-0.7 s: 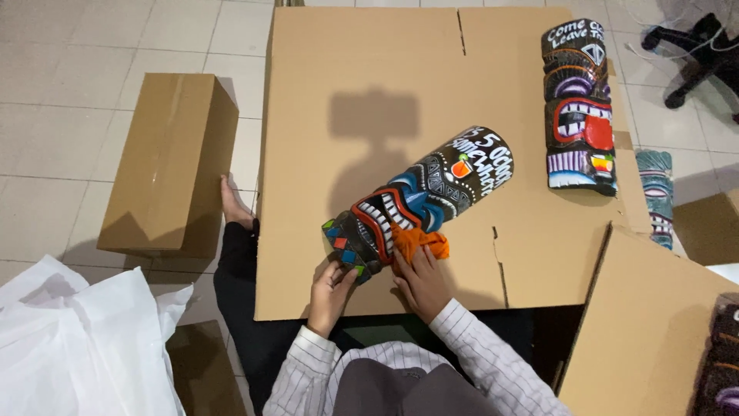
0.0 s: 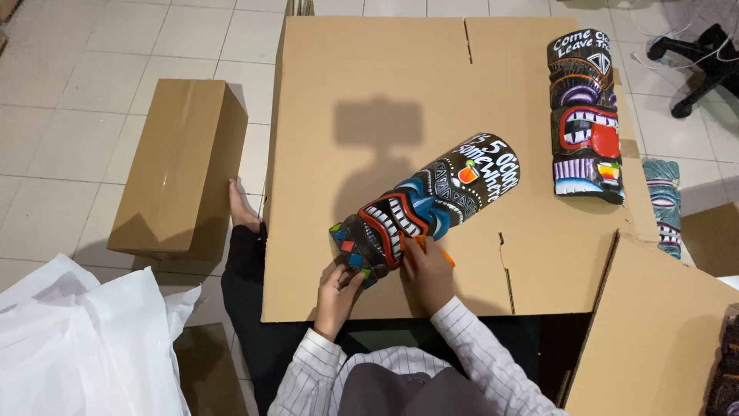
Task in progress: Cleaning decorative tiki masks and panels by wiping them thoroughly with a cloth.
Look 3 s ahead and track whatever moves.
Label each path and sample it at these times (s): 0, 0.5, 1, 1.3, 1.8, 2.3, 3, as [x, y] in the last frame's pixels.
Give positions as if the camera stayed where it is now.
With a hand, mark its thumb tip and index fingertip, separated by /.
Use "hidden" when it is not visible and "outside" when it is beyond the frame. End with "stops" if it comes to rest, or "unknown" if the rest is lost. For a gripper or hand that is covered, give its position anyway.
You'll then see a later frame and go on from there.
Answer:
orange cloth: [425, 245] [413, 262] [414, 246] [389, 199] [394, 206] [409, 246] [406, 249]
right hand: [402, 253]/[401, 238] [405, 265]/[407, 253] [405, 247]/[419, 238] [377, 207]/[386, 207] [378, 216]/[388, 217] [401, 265]/[404, 254] [402, 268]/[405, 251]

